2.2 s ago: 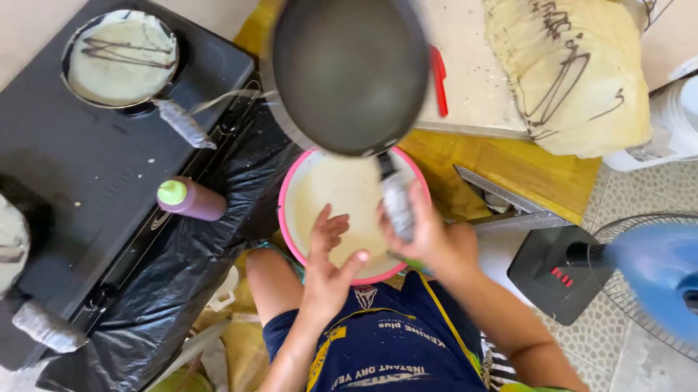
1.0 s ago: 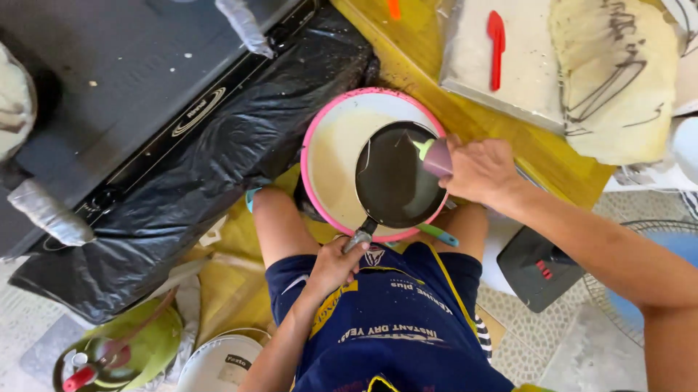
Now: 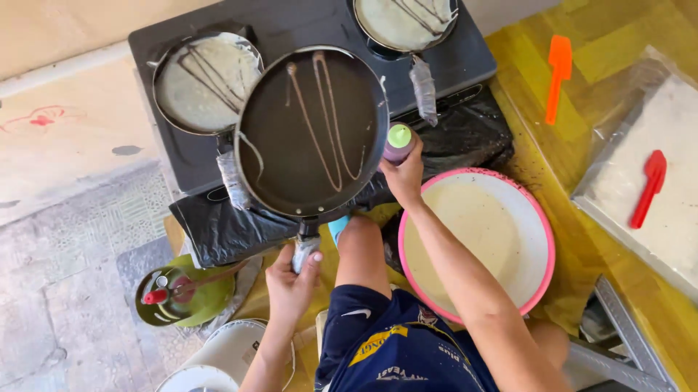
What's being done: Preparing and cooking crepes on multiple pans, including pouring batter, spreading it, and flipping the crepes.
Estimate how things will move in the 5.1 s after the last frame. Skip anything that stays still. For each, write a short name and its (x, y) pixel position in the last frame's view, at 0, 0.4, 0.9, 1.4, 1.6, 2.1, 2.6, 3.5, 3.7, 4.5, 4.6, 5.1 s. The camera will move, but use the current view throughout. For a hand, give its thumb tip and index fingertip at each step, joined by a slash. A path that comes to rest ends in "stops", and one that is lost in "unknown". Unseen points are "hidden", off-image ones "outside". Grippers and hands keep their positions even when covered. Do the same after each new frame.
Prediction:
black frying pan with wrapped handle: (312, 133) (470, 181) (538, 244) (481, 231) (449, 227) (476, 227) (473, 203) (518, 245) (514, 258) (542, 266) (537, 262) (487, 236)
metal ladle with green handle: (502, 335) (502, 335) (502, 335) (495, 327) (504, 309) (558, 317) (561, 265) (564, 274) (561, 278) (596, 291) (603, 293) (560, 291)
left hand: (318, 255)/(298, 274) (422, 275)/(406, 266) (451, 311)/(448, 306) (417, 292)/(405, 293) (390, 279)/(378, 279) (413, 258)/(393, 250) (426, 241)/(412, 255) (472, 254)/(459, 271) (468, 274)/(449, 281) (462, 301)/(449, 309) (459, 299)/(447, 306) (418, 275)/(408, 260)
right hand: (378, 157)/(408, 131) (475, 199)/(489, 185) outside (487, 336)/(506, 325) (507, 322)/(508, 323) (604, 374)/(605, 355) (595, 332)/(600, 307) (572, 339)/(591, 315) (572, 340)/(582, 319) (602, 358)/(623, 341) (603, 359)/(628, 343) (571, 343)/(581, 335)

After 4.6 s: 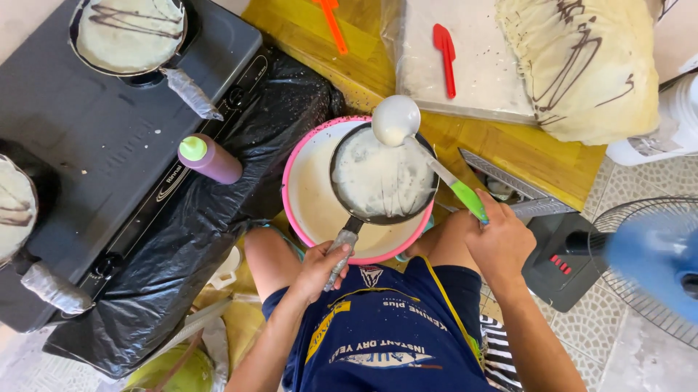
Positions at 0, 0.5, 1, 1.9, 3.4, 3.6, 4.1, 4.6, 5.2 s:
black frying pan with wrapped handle: (384, 173) (343, 177) (354, 181) (283, 79) (157, 45) stops
black frying pan with wrapped handle: (129, 30) (129, 30) (129, 30) outside (624, 46) outside (74, 203) (197, 218) (386, 189)
chocolate squeeze bottle with green cap: (211, 160) (211, 160) (211, 160) (211, 160) (211, 160) (211, 160) (211, 160) (303, 177) (475, 210)
metal ladle with green handle: (434, 166) (425, 181) (399, 234) (419, 241) stops
left hand: (349, 243)/(348, 255) (310, 246)/(297, 239) (304, 244)/(292, 234) (283, 167)/(289, 176) (338, 198)/(352, 205) (408, 184)/(395, 164) (193, 314)/(190, 323) (245, 299)/(255, 316) (365, 257)/(365, 270)
right hand: (473, 213)/(480, 190) (460, 215)/(467, 203) (423, 251)/(420, 237) (153, 51)/(159, 63) (591, 163)/(623, 132) (515, 137)/(520, 152) (237, 190)/(251, 137) (278, 191)/(291, 146) (438, 220)/(463, 188)

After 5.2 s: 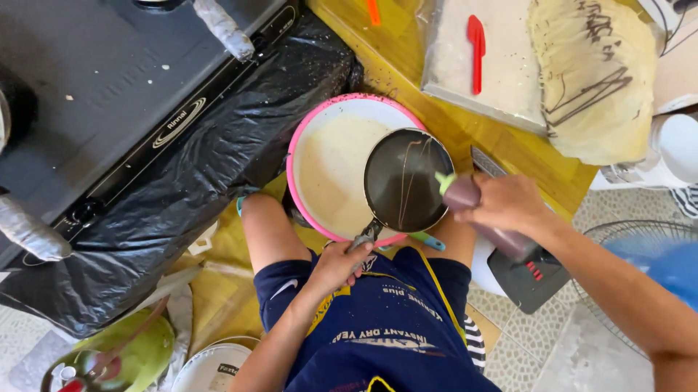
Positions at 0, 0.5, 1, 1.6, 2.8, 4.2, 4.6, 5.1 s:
black frying pan with wrapped handle: (409, 181) (107, 165) (290, 161) (339, 156) (340, 105) (363, 159) (369, 174) (368, 150)
chocolate squeeze bottle with green cap: (485, 215) (272, 124) (210, 124) stops
metal ladle with green handle: (422, 237) (409, 231) (396, 225) (447, 189) (414, 156) (422, 203) (401, 228) (423, 236)
left hand: (370, 246)/(365, 258) (193, 277)/(207, 283) (270, 261)/(263, 287) (303, 217)/(280, 224) (342, 195)/(350, 210) (316, 220)/(299, 225) (305, 230)/(302, 224) (315, 231)/(307, 228)
right hand: (450, 219)/(475, 191) (258, 143)/(273, 98) (403, 223)/(407, 216) (495, 203)/(492, 200) (474, 200)/(460, 179) (453, 228)/(448, 213) (418, 242)/(414, 227) (267, 239)/(264, 228)

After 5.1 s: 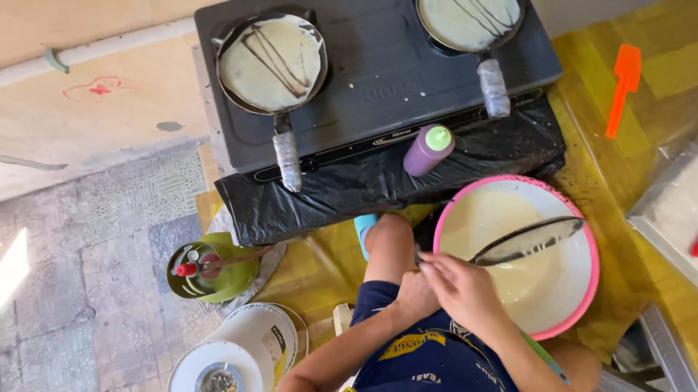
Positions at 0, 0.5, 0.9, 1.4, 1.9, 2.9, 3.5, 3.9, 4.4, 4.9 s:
black frying pan with wrapped handle: (528, 241) (470, 117) (276, 66) hidden hidden (316, 92) stops
black frying pan with wrapped handle: (272, 64) (260, 23) (578, 128) outside outside (292, 165) (542, 293) (560, 285) (364, 148) (495, 224)
chocolate squeeze bottle with green cap: (428, 151) (428, 151) (428, 151) (428, 151) (428, 151) (427, 148) (605, 322) outside (462, 153) (440, 151)
left hand: (444, 282)/(437, 275) (381, 200)/(382, 205) (275, 136)/(287, 149) unknown
right hand: (424, 269)/(422, 257) (293, 112)/(280, 118) (640, 310)/(586, 257) outside outside (403, 161)/(446, 140) (584, 352)/(608, 318) outside/(635, 362) (440, 166)/(473, 143) (689, 267)/(682, 266)

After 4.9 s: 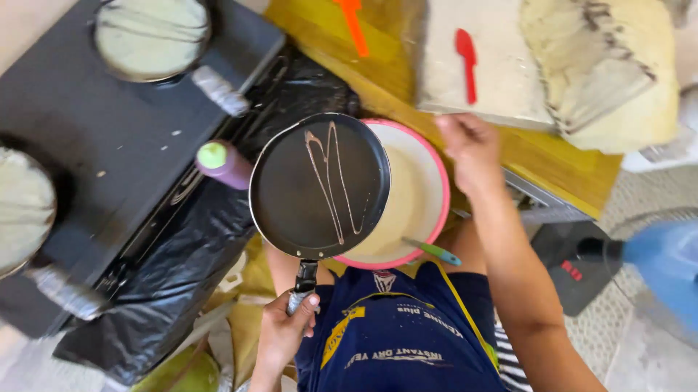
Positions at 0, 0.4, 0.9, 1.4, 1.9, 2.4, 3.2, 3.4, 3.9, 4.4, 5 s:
black frying pan with wrapped handle: (320, 185) (405, 185) (366, 187) (355, 188) (357, 176) (327, 165) (404, 186) (399, 179) (368, 177) (376, 196) (347, 189)
metal ladle with green handle: (430, 249) (430, 249) (420, 240) (454, 210) (411, 195) (401, 167) (435, 179) (460, 176) (452, 189) (423, 235) (437, 240)
left hand: (315, 295)/(309, 313) (375, 274)/(362, 291) (350, 266)/(331, 280) (325, 254)/(301, 262) (334, 233)/(329, 252) (326, 241)/(338, 257) (377, 245)/(367, 260) (374, 254)/(367, 268) (341, 249)/(324, 253) (331, 252)/(318, 249) (340, 253)/(328, 265)
right hand: (437, 125)/(435, 126) (529, 345)/(529, 334) (437, 247)/(436, 243) (506, 222)/(504, 216) (474, 224)/(469, 209) (467, 206)/(457, 186) (477, 223)/(481, 201) (498, 226)/(504, 204) (490, 226)/(492, 212) (440, 253)/(440, 237) (299, 135)/(298, 114)

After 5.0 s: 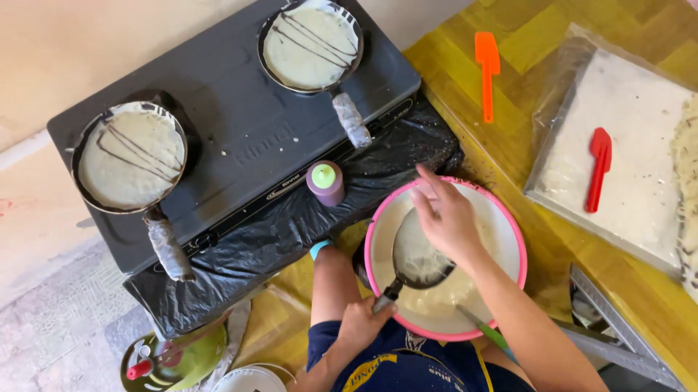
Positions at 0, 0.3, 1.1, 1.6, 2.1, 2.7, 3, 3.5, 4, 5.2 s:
black frying pan with wrapped handle: (311, 47) (309, 37) outside outside outside (420, 131) (210, 206) (360, 255) (460, 279) (368, 239)
black frying pan with wrapped handle: (423, 248) (445, 176) (344, 55) (335, 80) stops
chocolate squeeze bottle with green cap: (326, 183) (326, 183) (326, 183) (326, 183) (326, 183) (326, 183) (326, 183) (447, 309) (557, 348) (353, 172)
left hand: (393, 307)/(377, 313) (404, 251)/(400, 265) (336, 107)/(359, 114) (388, 237)/(420, 263) (505, 273)/(504, 263) (437, 299)/(432, 274) (263, 334)/(267, 331) (345, 336)/(336, 350) (420, 345)/(404, 348) (330, 340)/(329, 344)
right hand: (414, 194)/(417, 171) (335, 92)/(331, 103) outside/(650, 358) (665, 353)/outside outside (486, 262)/(471, 263) (329, 229)/(366, 174) (415, 320)/(428, 266) (514, 350)/(542, 316) (618, 348)/(614, 347)

